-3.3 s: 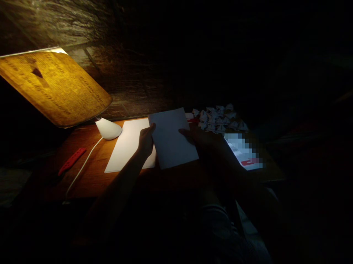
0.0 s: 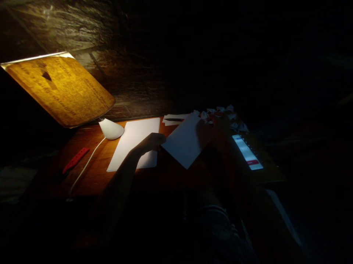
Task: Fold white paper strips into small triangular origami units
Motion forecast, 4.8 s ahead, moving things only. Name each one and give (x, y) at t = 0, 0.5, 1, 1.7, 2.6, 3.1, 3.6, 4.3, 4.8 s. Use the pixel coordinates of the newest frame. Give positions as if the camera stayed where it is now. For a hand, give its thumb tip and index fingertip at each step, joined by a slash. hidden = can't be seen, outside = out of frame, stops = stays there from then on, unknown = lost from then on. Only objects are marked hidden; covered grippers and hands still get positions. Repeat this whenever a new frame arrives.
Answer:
folded white paper sheet: (185, 141) (183, 145) (186, 150) (183, 151) stops
left hand: (168, 142)/(162, 145) (161, 135)/(160, 137) (172, 139)/(175, 135) (182, 150)/(182, 136) (179, 151)/(182, 137) (183, 150)/(184, 136) (182, 151)/(183, 135) (180, 149)/(182, 135) (180, 148)/(178, 133)
right hand: (205, 113)/(207, 114) (201, 133)/(201, 125) (206, 138)/(208, 135) (184, 152)/(185, 137) (183, 151)/(186, 137) (183, 150)/(183, 136) (178, 153)/(184, 136) (176, 152)/(184, 134) (177, 150)/(187, 134)

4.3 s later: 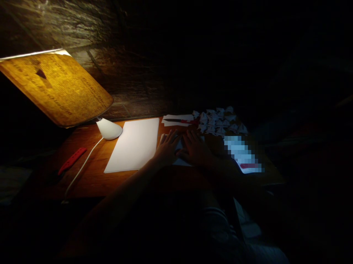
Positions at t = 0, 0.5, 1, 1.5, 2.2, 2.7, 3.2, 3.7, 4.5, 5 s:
right hand: (175, 153)/(183, 135) (176, 152)/(186, 134) (176, 152)/(182, 136) (175, 153)/(178, 139) (177, 150)/(182, 138) (177, 150)/(182, 138) (178, 150)/(183, 139) (178, 149)/(183, 139) stops

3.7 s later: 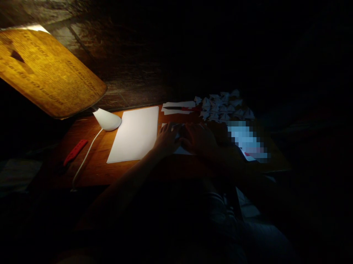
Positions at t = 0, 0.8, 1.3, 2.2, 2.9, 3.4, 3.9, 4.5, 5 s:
left hand: (180, 138)/(182, 125) (180, 137)/(178, 125) (179, 137)/(178, 125) (180, 136)/(177, 124) (178, 134)/(172, 125) (177, 134)/(172, 125) (177, 134)/(173, 125) (172, 131)/(170, 124) (165, 129)/(167, 125)
right hand: (179, 137)/(184, 127) (181, 135)/(189, 127) (181, 136)/(189, 127) (185, 134)/(193, 125) (187, 134)/(195, 124) (187, 134)/(195, 124) (189, 132)/(199, 125) (193, 131)/(200, 126) (193, 132)/(198, 125)

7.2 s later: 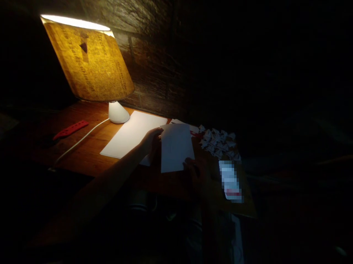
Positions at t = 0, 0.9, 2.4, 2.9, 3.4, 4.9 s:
folded white paper sheet: (177, 147) (179, 143) (185, 144) (180, 134) (178, 133) (183, 139)
left hand: (163, 129)/(165, 131) (164, 129)/(167, 132) (170, 136)/(165, 137) (164, 129)/(164, 128) (162, 123)/(163, 125) (171, 134)/(170, 131)
right hand: (189, 165)/(186, 162) (189, 167)/(189, 160) (208, 160)/(204, 161) (203, 134)/(201, 134) (198, 144)/(201, 132) (202, 138)/(204, 138)

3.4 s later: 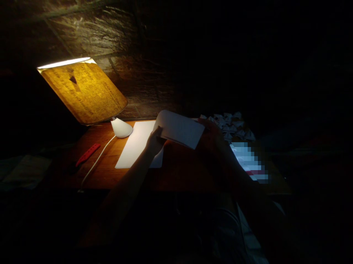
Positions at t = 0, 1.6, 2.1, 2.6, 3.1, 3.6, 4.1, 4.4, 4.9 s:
folded white paper sheet: (179, 129) (185, 133) (185, 132) (185, 133) (185, 136) (183, 140) (183, 141) (183, 139) (184, 141)
left hand: (161, 125)/(163, 126) (172, 131)/(171, 130) (171, 133)/(170, 131) (171, 132)/(170, 128) (170, 131)/(165, 128) (173, 134)/(167, 126) (172, 134)/(168, 126) (172, 133)/(167, 127) (172, 131)/(168, 129)
right hand: (201, 133)/(200, 121) (204, 127)/(206, 126) (203, 128)/(206, 126) (202, 128)/(208, 123) (200, 129)/(200, 122) (192, 136)/(197, 124) (194, 134)/(198, 124) (195, 133)/(196, 126) (198, 131)/(199, 128)

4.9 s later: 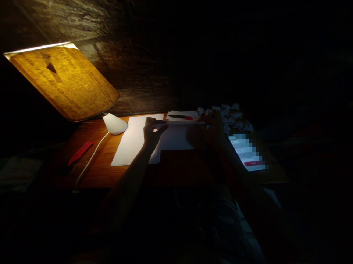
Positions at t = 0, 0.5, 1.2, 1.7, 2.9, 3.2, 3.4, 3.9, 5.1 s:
folded white paper sheet: (181, 136) (182, 137) (182, 149) (183, 153) (181, 147) (181, 148) (180, 145) (178, 141) (177, 137)
left hand: (169, 125)/(164, 123) (171, 127)/(167, 127) (180, 133)/(176, 134) (181, 136)/(178, 138) (174, 131)/(171, 131) (173, 130)/(171, 132) (170, 128)/(167, 131) (166, 126)/(162, 129) (160, 122)/(156, 125)
right hand: (196, 124)/(196, 121) (199, 126)/(197, 124) (183, 134)/(183, 134) (180, 137)/(181, 138) (187, 131)/(186, 133) (186, 131)/(186, 133) (188, 129)/(187, 130) (193, 125)/(193, 127) (198, 120)/(198, 125)

